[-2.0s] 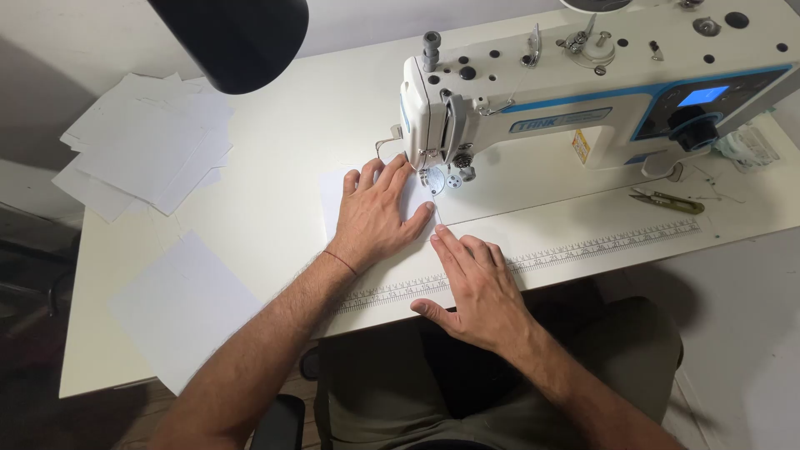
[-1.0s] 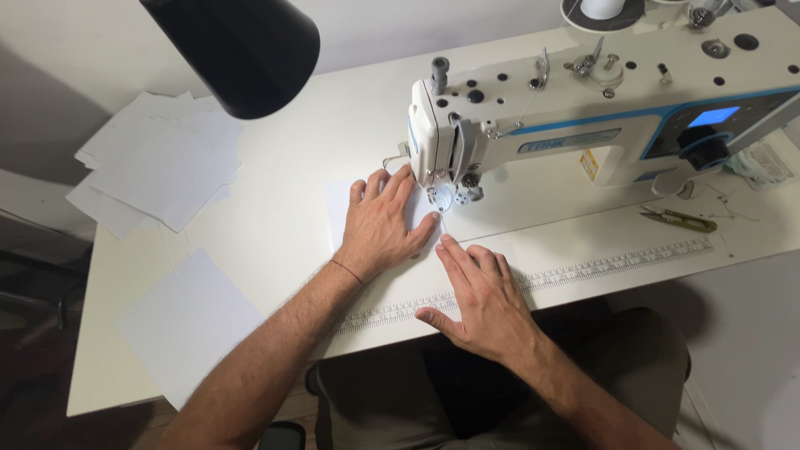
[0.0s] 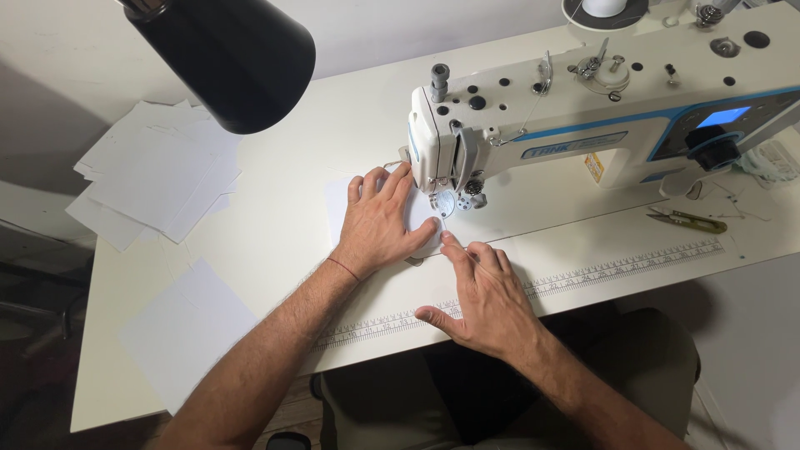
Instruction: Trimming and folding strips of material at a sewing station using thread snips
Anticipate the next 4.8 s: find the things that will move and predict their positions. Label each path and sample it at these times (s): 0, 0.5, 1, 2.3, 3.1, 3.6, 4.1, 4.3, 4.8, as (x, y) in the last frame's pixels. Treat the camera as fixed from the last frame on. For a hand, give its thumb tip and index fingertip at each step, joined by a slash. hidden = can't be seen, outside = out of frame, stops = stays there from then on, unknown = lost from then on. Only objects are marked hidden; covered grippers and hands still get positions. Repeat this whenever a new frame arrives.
white fabric square with stitched hem: (384, 217) (382, 212) (382, 208) (379, 195) (376, 186) stops
left hand: (434, 219)/(413, 175) (434, 221)/(412, 170) (435, 219)/(412, 165) (431, 217)/(416, 163) (427, 210)/(414, 155) (425, 206)/(412, 150) (425, 202)/(411, 148) stops
right hand: (418, 315)/(446, 247) (414, 311)/(442, 243) (410, 308)/(439, 239) (407, 292)/(435, 229) (613, 226)/(659, 184) (605, 241)/(641, 192) (605, 248)/(640, 200) (603, 247)/(636, 198) (597, 253)/(625, 215)

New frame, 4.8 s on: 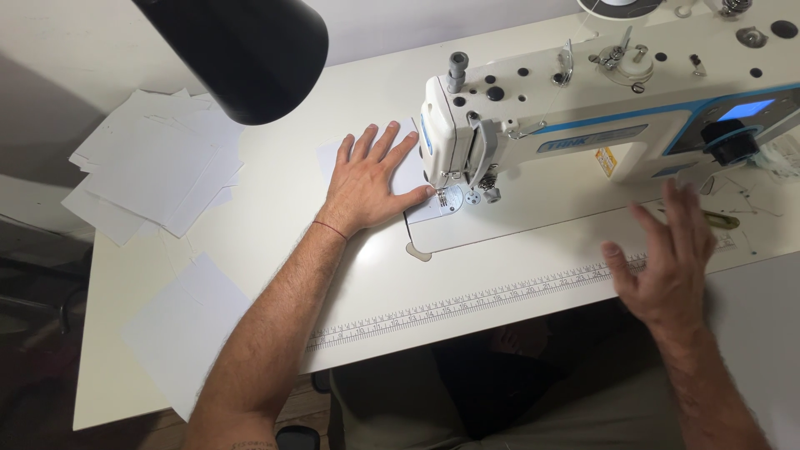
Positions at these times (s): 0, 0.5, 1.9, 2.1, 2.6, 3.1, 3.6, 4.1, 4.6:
white fabric square with stitched hem: (376, 174) (374, 181) (386, 232) (376, 236) (293, 224) (290, 243) (304, 260) (342, 285) (344, 289)
olive green thread snips: (706, 217) (706, 217) (706, 217) (706, 217) (706, 217) (706, 217) (541, 230) (400, 241) (390, 237)
left hand: (429, 189)/(414, 134) (427, 188)/(396, 140) (407, 180)/(397, 180) (401, 182)/(392, 184) (314, 171)/(312, 179) (329, 187)/(315, 209) (333, 200)/(296, 223) (343, 222)/(345, 232) (347, 226)/(348, 233)
right hand: (606, 246)/(635, 207) (574, 247)/(590, 219) (524, 326)/(522, 316) (520, 336)/(516, 325) (531, 374)/(521, 359) (711, 236)/(730, 196) (651, 221)/(670, 237) (397, 214)/(388, 244) (385, 216)/(382, 240)

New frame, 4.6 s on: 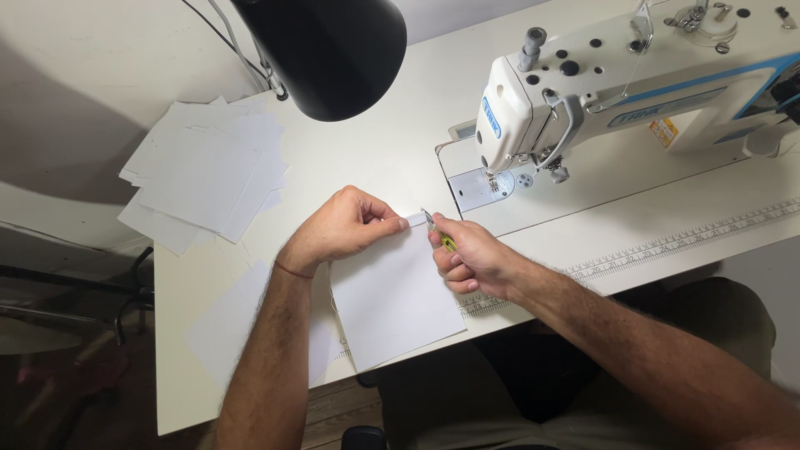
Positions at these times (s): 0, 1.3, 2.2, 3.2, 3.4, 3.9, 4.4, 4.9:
white fabric square with stitched hem: (395, 290) (342, 201) (333, 201) (333, 201) (333, 201) (333, 201) (333, 201) (287, 220)
white fabric square: (256, 331) (256, 331) (256, 331) (256, 331) (265, 362) (429, 448) (519, 384) (560, 355)
olive green thread snips: (441, 235) (704, 241) (717, 189) stops
left hand: (399, 227)/(399, 235) (342, 160)/(330, 143) (484, 184)/(470, 144) (328, 315)/(314, 291) (319, 378)/(287, 347) outside (299, 208)/(264, 210) (241, 194)/(224, 232)
right hand: (435, 214)/(433, 239) (709, 254)/(718, 259) (786, 240)/(787, 211) (664, 354)/(651, 329) (606, 371)/(584, 343) (475, 348)/(444, 384) (546, 377)/(535, 368) (588, 332)/(564, 326)

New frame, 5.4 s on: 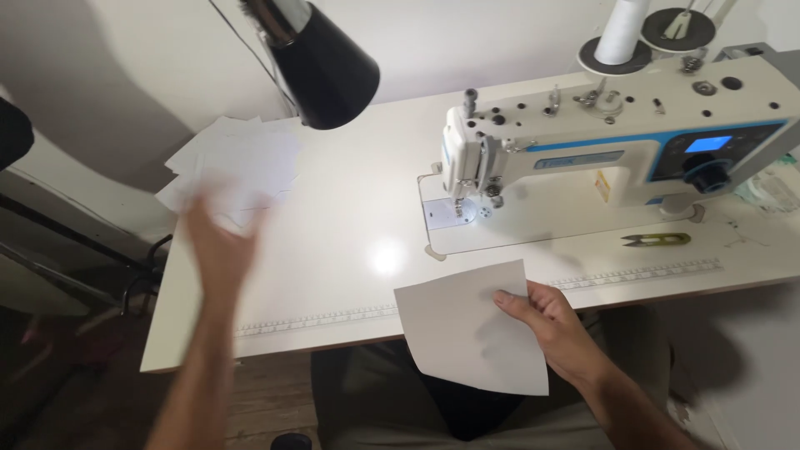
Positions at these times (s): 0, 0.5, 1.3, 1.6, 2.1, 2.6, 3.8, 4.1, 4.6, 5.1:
white fabric square: (471, 328) (291, 289) (323, 282) (328, 282) (325, 282) (324, 283) (316, 286) (335, 305) (350, 283) (364, 274)
left hand: (264, 202)/(226, 183) (304, 308)/(320, 298) (342, 344)/(338, 341) (340, 333)/(330, 345) (340, 339)/(331, 348) (342, 343)/(327, 354) (361, 347)/(361, 337) (403, 362)/(395, 344) (410, 309)/(414, 273) (425, 297)/(417, 258)
right hand: (498, 297)/(479, 290) (386, 256)/(379, 253) (392, 321)/(393, 316) (395, 306)/(406, 307) (397, 307)/(408, 307) (399, 306)/(410, 303) (380, 342)/(384, 303) (403, 307)/(404, 295) (421, 292)/(417, 283) (420, 327)/(416, 323)

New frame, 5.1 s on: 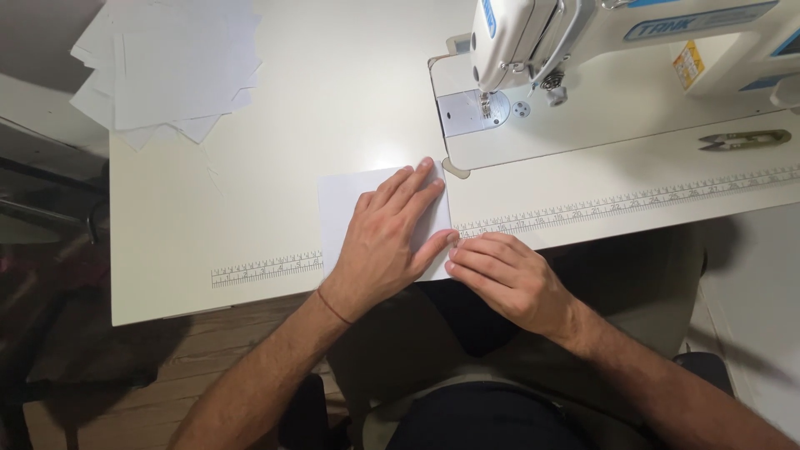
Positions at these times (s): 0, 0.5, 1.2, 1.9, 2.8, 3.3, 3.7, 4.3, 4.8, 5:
white fabric square: (385, 226) (388, 232) (437, 204) (438, 186) (439, 171) (442, 172) (442, 180) (442, 182) (442, 178) (441, 175)
left hand: (455, 235)/(441, 184) (455, 246)/(441, 187) (504, 209)/(486, 152) (501, 200)/(490, 145) (501, 191)/(493, 131) (509, 189)/(493, 128) (498, 190)/(491, 133) stops
right hand: (452, 275)/(446, 270) (466, 278)/(456, 274) (507, 253)/(506, 231) (497, 260)/(507, 222) (499, 241)/(505, 208) (502, 240)/(510, 204) (534, 229)/(514, 210) (538, 228)/(514, 213) (535, 231)/(514, 212) (535, 235)/(512, 211)

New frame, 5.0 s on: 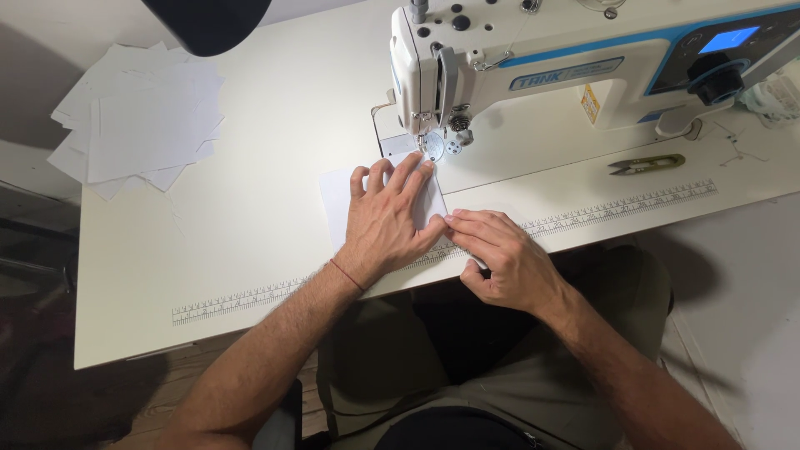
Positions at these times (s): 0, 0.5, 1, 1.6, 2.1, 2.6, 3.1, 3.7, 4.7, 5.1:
white fabric square: (384, 210) (383, 208) (382, 203) (382, 202) (381, 201) (380, 198) (379, 196) (376, 189) (373, 179) (373, 176)
left hand: (435, 218)/(428, 169) (436, 215)/(429, 166) (436, 212)/(428, 162) (436, 212)/(428, 161) (430, 212)/(417, 172) (429, 209)/(416, 168) (428, 205)/(414, 164) (425, 196)/(413, 159) (424, 188)/(409, 154) (424, 183)/(407, 151)
right hand: (471, 259)/(449, 239) (469, 261)/(446, 235) (573, 184)/(624, 139) (461, 271)/(470, 211) (429, 292)/(439, 236) (428, 281)/(439, 232) (427, 276)/(437, 224) (422, 269)/(435, 220) (417, 264)/(433, 209) (415, 261)/(432, 205)

